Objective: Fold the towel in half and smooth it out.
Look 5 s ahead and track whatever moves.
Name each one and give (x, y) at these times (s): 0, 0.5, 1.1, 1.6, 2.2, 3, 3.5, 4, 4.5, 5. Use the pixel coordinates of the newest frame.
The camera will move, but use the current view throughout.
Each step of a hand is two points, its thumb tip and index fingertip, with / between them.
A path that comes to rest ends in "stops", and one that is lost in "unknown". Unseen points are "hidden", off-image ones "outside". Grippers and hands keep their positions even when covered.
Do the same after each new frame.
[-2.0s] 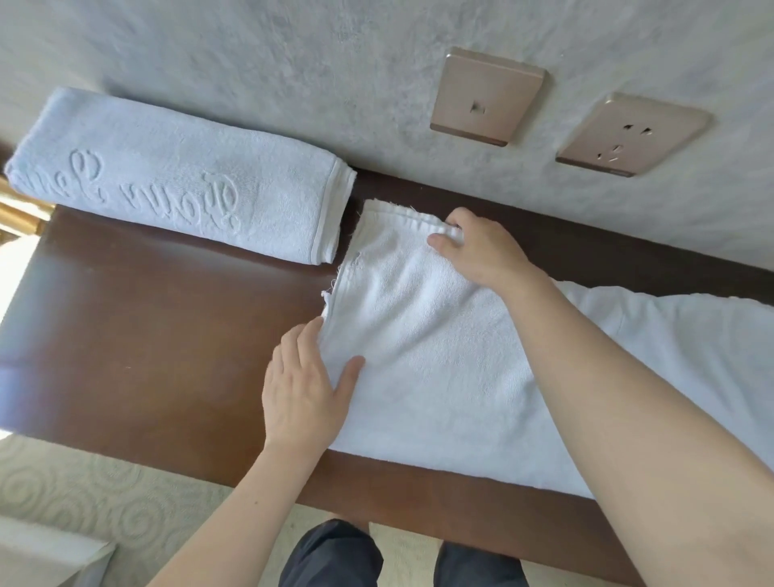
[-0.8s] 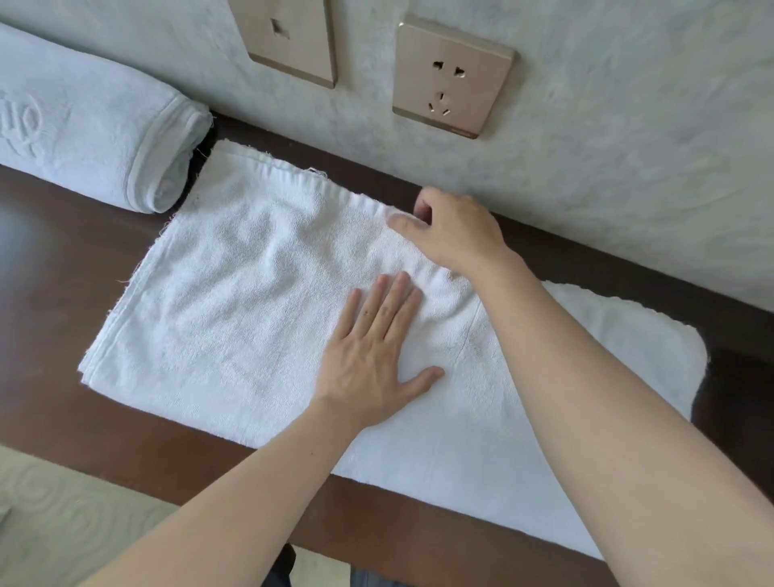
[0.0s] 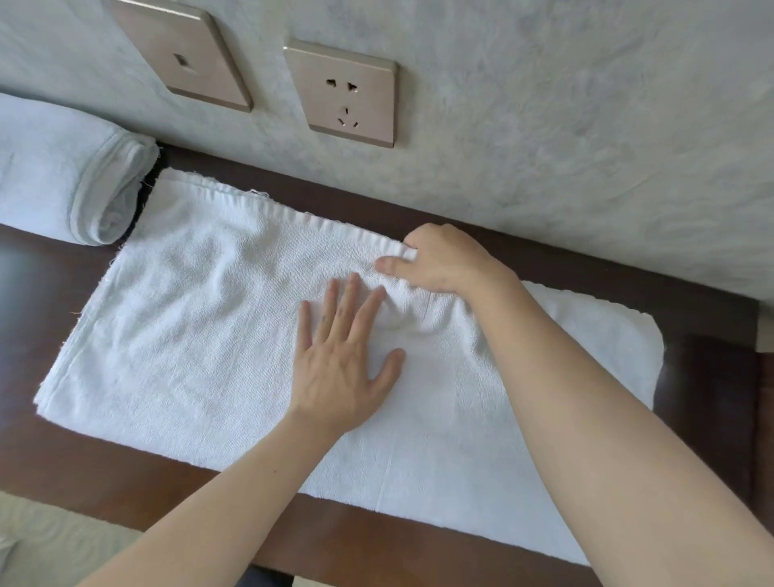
left hand: (396, 345)/(369, 284) (436, 357)/(403, 295) (504, 404)/(496, 338) (523, 432)/(531, 371) (500, 345)/(504, 289) (468, 367)/(470, 304) stops
right hand: (372, 256)/(416, 266) (429, 250)/(466, 265) (488, 251)/(524, 279) (572, 248)/(596, 290) (601, 335)/(634, 302) (488, 355)/(517, 317) (505, 352)/(544, 321) (516, 407)/(568, 379) (569, 355)/(615, 327) (507, 357)/(549, 325)

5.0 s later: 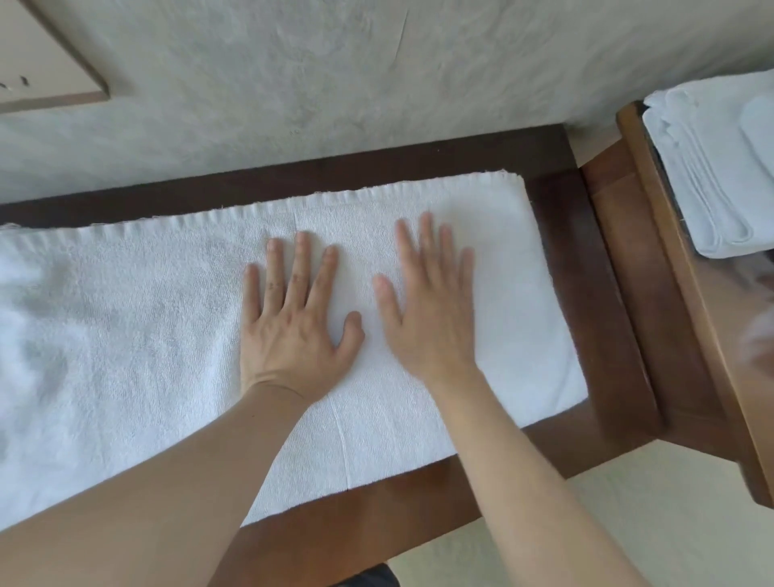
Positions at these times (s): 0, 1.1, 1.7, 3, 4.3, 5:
plain white towel: (236, 357) (235, 352) (241, 355) (242, 356) (234, 373) (242, 374)
left hand: (352, 310)/(324, 244) (357, 314)/(320, 241) (260, 301)/(246, 261) (37, 321)/(3, 253) (76, 462)/(28, 393) (32, 334)/(32, 283)
right hand: (383, 277)/(407, 227) (302, 266)/(321, 211) (230, 249)/(253, 209) (186, 279)/(207, 221) (126, 405)/(141, 336) (130, 405)/(147, 334)

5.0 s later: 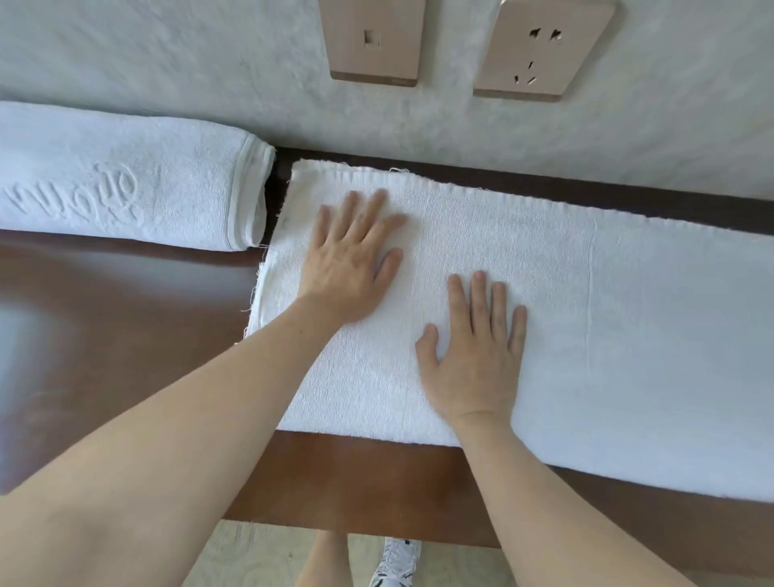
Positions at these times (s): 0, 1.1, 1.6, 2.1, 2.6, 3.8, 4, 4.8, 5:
plain white towel: (538, 333) (526, 325) (528, 321) (530, 325) (532, 324) (532, 321) (519, 322) (512, 326) (522, 327)
left hand: (397, 250)/(398, 216) (357, 220)/(348, 192) (364, 193)/(369, 197) (339, 159)/(318, 133) (389, 214)/(379, 176) (420, 348)/(417, 298) (442, 358)/(439, 309) (643, 397)/(627, 336) (734, 406)/(714, 344)
right hand: (436, 326)/(464, 277) (437, 327)/(464, 280) (437, 327)/(464, 280) (436, 328)/(463, 281) (436, 328)/(464, 280) (447, 324)/(461, 280) (466, 324)/(467, 286) (710, 391)/(727, 350) outside

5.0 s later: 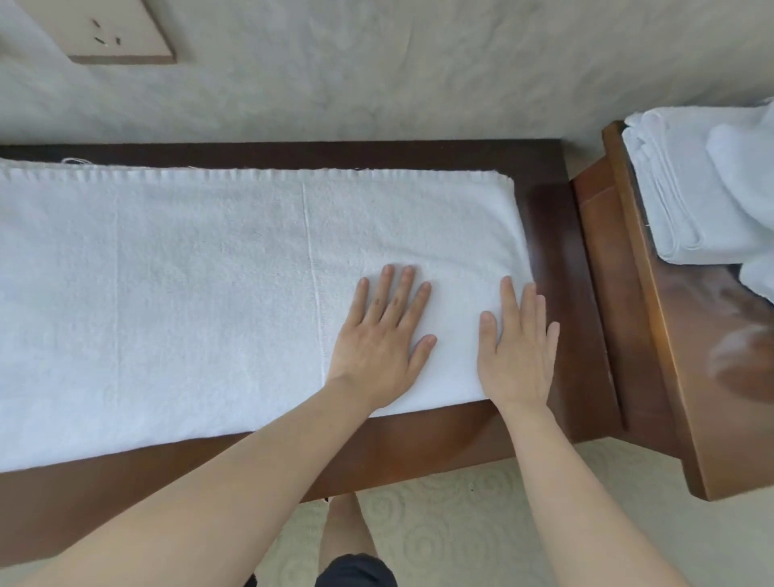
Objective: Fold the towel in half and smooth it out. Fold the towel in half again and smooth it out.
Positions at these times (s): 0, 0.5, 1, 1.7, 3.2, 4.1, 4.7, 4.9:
plain white towel: (242, 300) (287, 293) (267, 293) (140, 287) (58, 301) (44, 321) (69, 304) (78, 299)
left hand: (430, 331)/(419, 279) (526, 265)/(520, 218) (509, 177)/(499, 195) (177, 154)/(162, 164) outside (49, 407)/(65, 352) (108, 308)/(116, 253) (53, 271)/(43, 215)
right hand: (491, 314)/(512, 281) (506, 308)/(527, 322) (469, 283)/(479, 311) (74, 305)/(136, 336) outside (86, 384)/(103, 325) (155, 309)/(162, 261) (163, 315)/(170, 251)

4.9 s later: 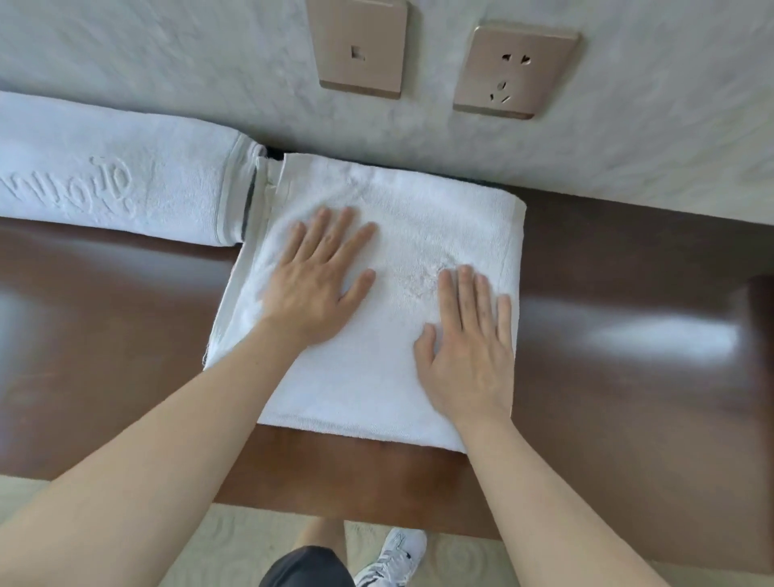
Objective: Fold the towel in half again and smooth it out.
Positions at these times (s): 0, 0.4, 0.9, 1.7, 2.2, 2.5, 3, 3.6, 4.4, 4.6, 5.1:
plain white towel: (375, 297) (374, 296) (374, 292) (381, 300) (376, 300) (375, 302) (382, 301) (430, 324) (424, 304) (426, 306) (429, 354)
left hand: (367, 270)/(365, 223) (458, 264)/(467, 225) (472, 234)/(481, 196) (360, 352)/(353, 297) (354, 355)/(350, 299) (355, 358)/(351, 298) (362, 354)/(364, 291) (373, 322)/(417, 284) (374, 279)/(426, 256) (388, 383)/(409, 314) (380, 500)/(402, 426)
right hand: (437, 327)/(456, 273) (434, 326)/(460, 278) (433, 326)/(456, 279) (437, 324)/(458, 274) (436, 323)/(457, 274) (435, 322)/(456, 274) (435, 326)/(464, 279) (446, 362)/(472, 351) (438, 313)/(468, 276) (439, 318)/(465, 279) (433, 395)/(456, 346)

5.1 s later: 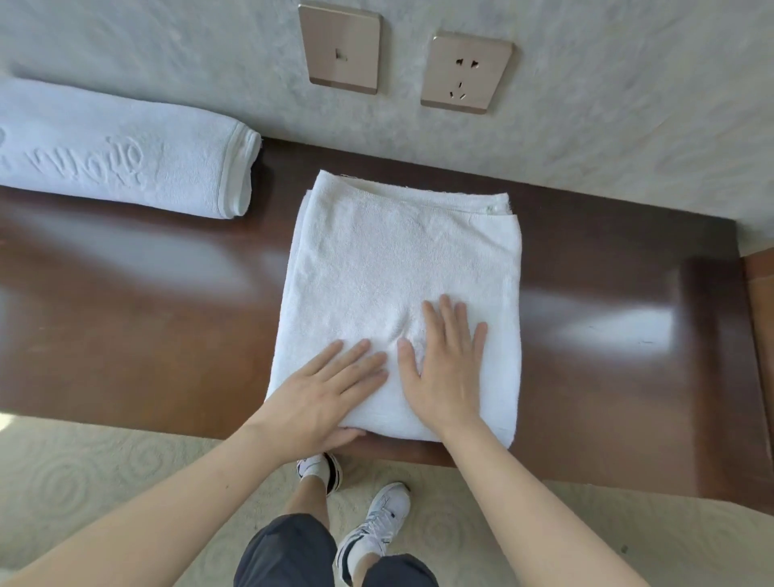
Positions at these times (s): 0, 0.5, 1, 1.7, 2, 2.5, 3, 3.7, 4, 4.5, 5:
plain white towel: (402, 309) (402, 295) (400, 249) (414, 231) (411, 227) (401, 237) (401, 236) (411, 239) (413, 239) (367, 245) (82, 120)
left hand: (359, 433)/(378, 370) (368, 385)/(374, 364) (382, 269)/(356, 276) (389, 181)/(372, 178) (409, 212)/(399, 194) (352, 181)/(332, 170) (344, 166)/(336, 173) (382, 198)/(359, 165) (326, 195)/(309, 214) (265, 149)/(270, 196) outside
right hand: (404, 340)/(425, 304) (406, 414)/(397, 355) (421, 292)/(481, 289) (420, 196)/(457, 212) (425, 184)/(426, 189) (459, 201)/(470, 191) (461, 202)/(465, 200) (479, 207)/(482, 192) (486, 205)/(525, 207) (473, 201)/(477, 239) (215, 37)/(262, 102)

